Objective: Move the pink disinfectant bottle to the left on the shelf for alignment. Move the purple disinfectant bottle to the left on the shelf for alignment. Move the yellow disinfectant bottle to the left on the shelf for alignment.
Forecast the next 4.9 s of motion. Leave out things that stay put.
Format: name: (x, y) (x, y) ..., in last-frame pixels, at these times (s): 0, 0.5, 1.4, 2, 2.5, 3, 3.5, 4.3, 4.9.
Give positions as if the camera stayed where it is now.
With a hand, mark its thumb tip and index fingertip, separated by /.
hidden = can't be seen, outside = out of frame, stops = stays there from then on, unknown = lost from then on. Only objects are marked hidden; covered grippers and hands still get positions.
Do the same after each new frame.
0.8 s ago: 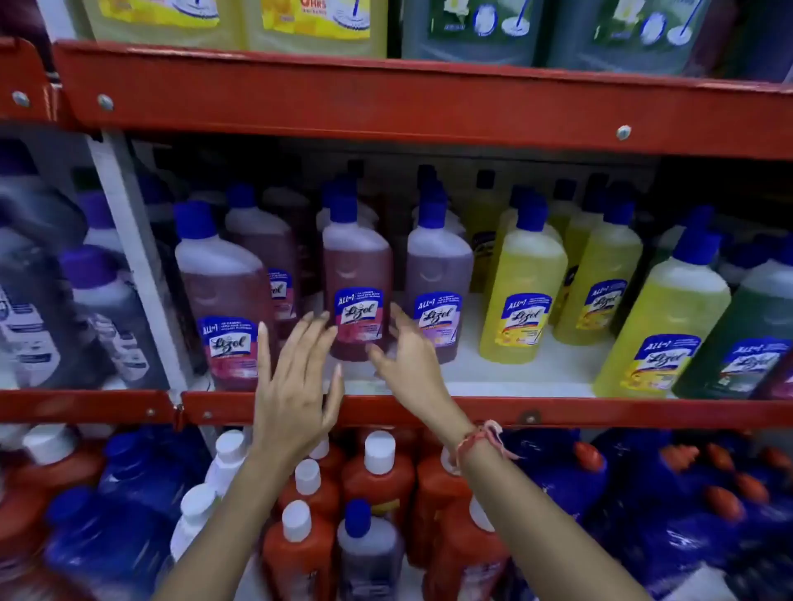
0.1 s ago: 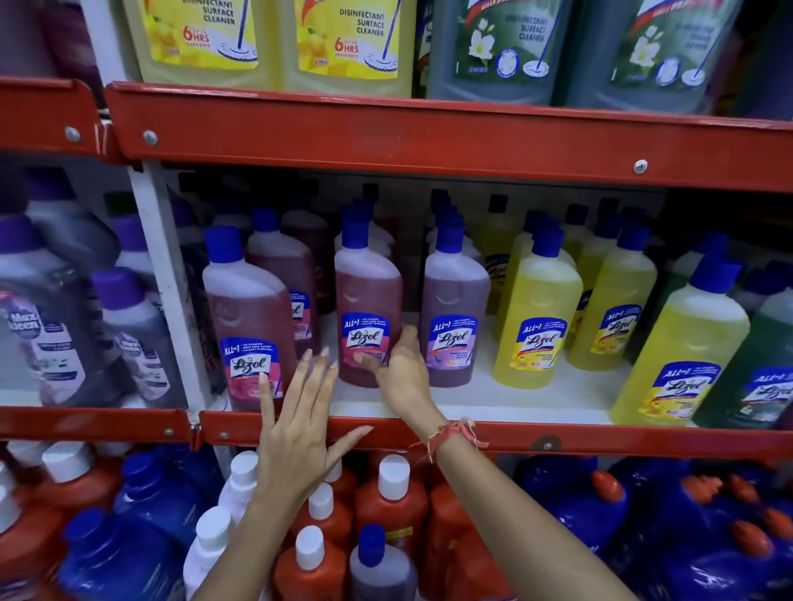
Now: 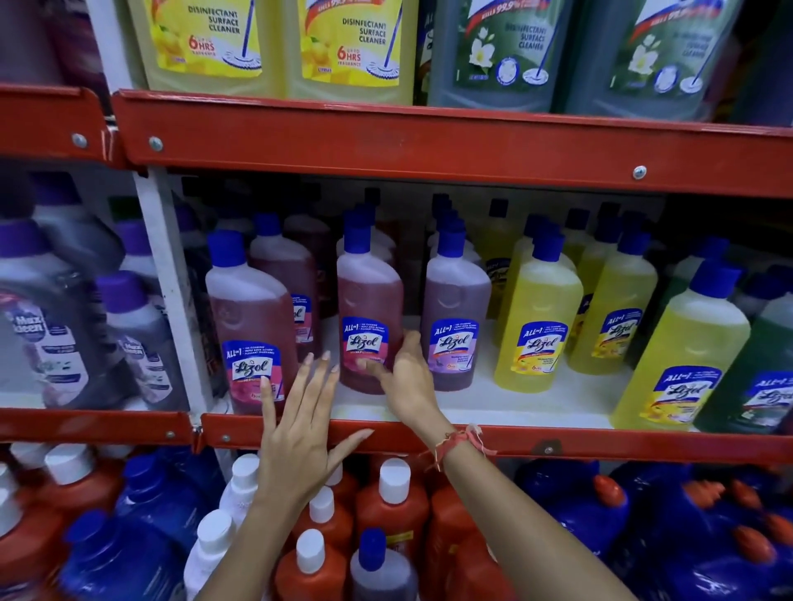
pink Lizol disinfectant bottle: (369, 315) (371, 338) stops
purple Lizol disinfectant bottle: (455, 317) (455, 317) (453, 316) (458, 336) (463, 345) stops
yellow Lizol disinfectant bottle: (540, 320) (540, 320) (540, 320) (540, 320) (540, 320) (540, 320) (542, 328) (555, 349) (557, 349)
left hand: (365, 420)/(327, 364) (364, 420)/(323, 368) (364, 422)/(326, 380) (364, 422)/(326, 380) (364, 424)/(326, 384) (363, 423)/(325, 386) (364, 422)/(325, 381) (366, 430)/(327, 394) (322, 393)/(345, 353)
right hand: (361, 360)/(396, 337) (364, 390)/(396, 358) (447, 357)/(483, 325) (451, 378)/(467, 349) (461, 393)/(472, 355) (528, 371)/(573, 337) (526, 377)/(540, 347) (533, 407)/(605, 346) (379, 386)/(397, 361)

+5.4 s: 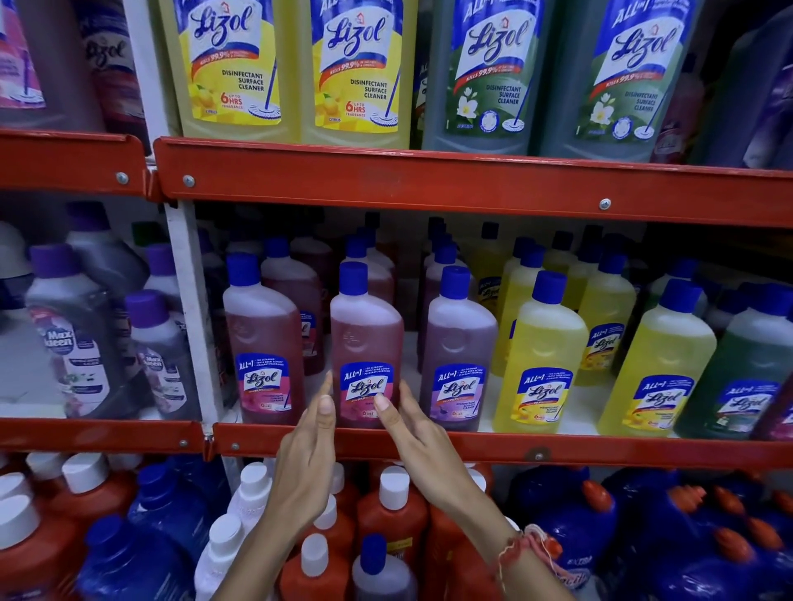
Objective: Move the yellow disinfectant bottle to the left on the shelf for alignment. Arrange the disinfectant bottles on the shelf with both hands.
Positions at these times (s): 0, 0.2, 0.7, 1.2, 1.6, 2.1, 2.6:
yellow Lizol disinfectant bottle: (543, 361) (543, 361) (543, 361) (543, 361) (543, 361) (562, 362) (567, 362)
left hand: (321, 401)/(336, 364) (321, 400)/(335, 371) (437, 393)/(441, 373) (436, 394)/(443, 375) (453, 402)/(464, 396) (541, 389)/(551, 390) (539, 379)/(560, 397)
right hand: (374, 400)/(392, 373) (404, 397)/(400, 382) (471, 395)/(487, 377) (489, 396)/(494, 377) (554, 397)/(533, 398) (598, 394)/(576, 383) (614, 392)/(591, 384)

